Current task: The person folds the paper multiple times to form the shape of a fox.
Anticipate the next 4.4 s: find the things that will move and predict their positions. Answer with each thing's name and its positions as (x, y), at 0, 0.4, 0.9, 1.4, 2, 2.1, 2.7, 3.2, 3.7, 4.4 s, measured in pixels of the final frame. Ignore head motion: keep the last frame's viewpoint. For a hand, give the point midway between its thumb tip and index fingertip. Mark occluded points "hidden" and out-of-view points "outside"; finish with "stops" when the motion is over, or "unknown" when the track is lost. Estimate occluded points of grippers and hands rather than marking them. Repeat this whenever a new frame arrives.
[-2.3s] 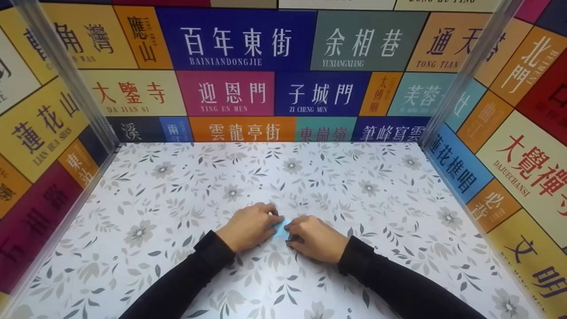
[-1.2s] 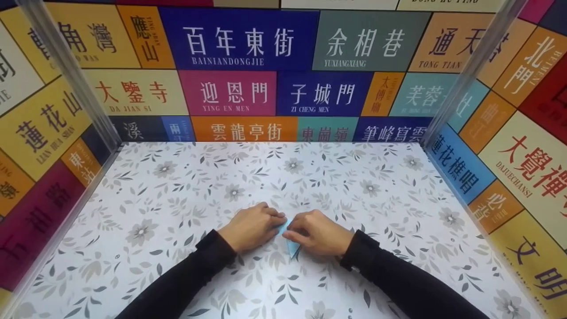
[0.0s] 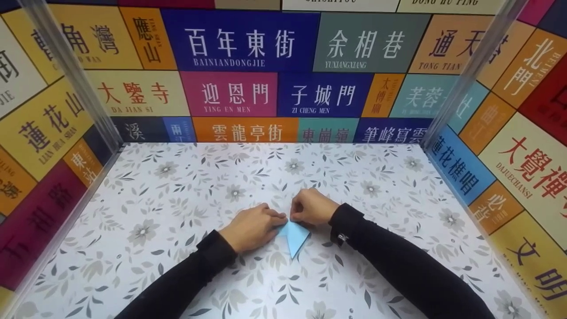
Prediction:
right hand: (298, 213) (298, 213) (298, 213) (302, 215) (310, 221) (311, 222) (315, 225) (316, 225) (315, 223) (299, 220)

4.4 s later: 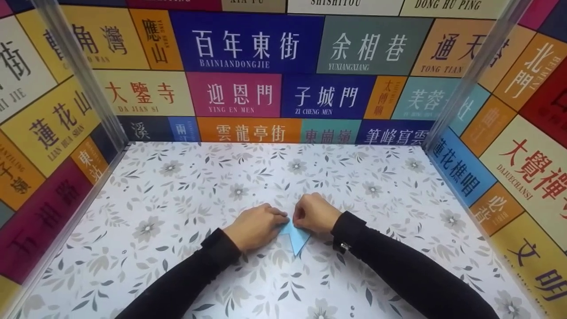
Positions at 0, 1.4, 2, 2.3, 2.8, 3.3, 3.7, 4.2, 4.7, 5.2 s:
left hand: (290, 220) (268, 212) (269, 213) (273, 214) (278, 221) (283, 226) (288, 232) (289, 236) (285, 226) (285, 226)

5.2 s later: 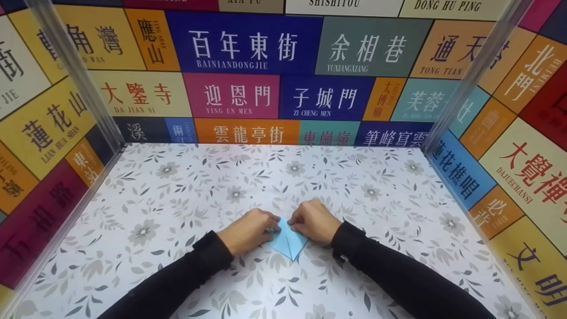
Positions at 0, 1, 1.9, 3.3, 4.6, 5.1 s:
left hand: (282, 229) (281, 230) (281, 232) (284, 210) (280, 218) (278, 219)

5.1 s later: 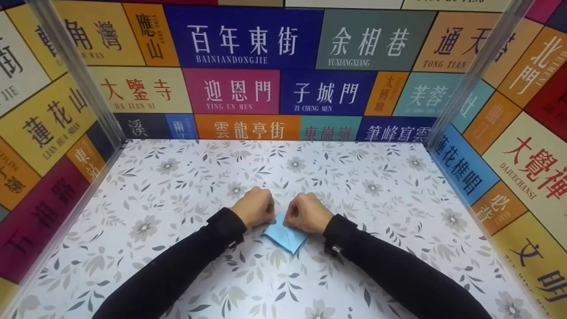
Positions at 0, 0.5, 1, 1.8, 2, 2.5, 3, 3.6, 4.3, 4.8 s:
left hand: (279, 215) (276, 217) (273, 221) (269, 225) (265, 226) (265, 227) (268, 226) (278, 223) stops

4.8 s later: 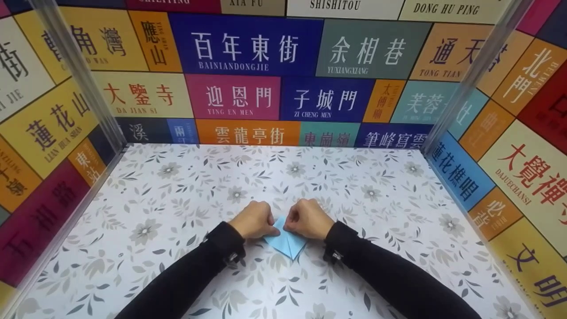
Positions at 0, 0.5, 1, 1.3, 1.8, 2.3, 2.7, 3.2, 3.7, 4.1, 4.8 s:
light blue origami paper: (286, 239) (283, 236) (280, 226) (279, 213) (281, 198) (281, 197) (286, 201) (289, 209) (290, 220) (291, 226) (289, 226)
left hand: (279, 228) (277, 223) (274, 214) (272, 204) (272, 192) (271, 190) (276, 195) (282, 206) (283, 220) (284, 229) (286, 233)
right hand: (292, 222) (294, 221) (297, 215) (301, 208) (307, 201) (312, 196) (314, 195) (311, 205) (312, 218) (310, 226) (303, 231)

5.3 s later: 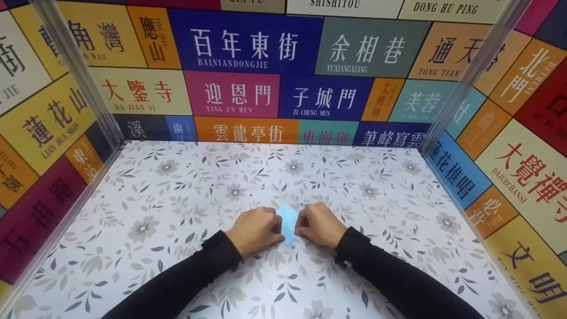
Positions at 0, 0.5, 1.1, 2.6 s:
left hand: (285, 232) (288, 233) (281, 228) (259, 200)

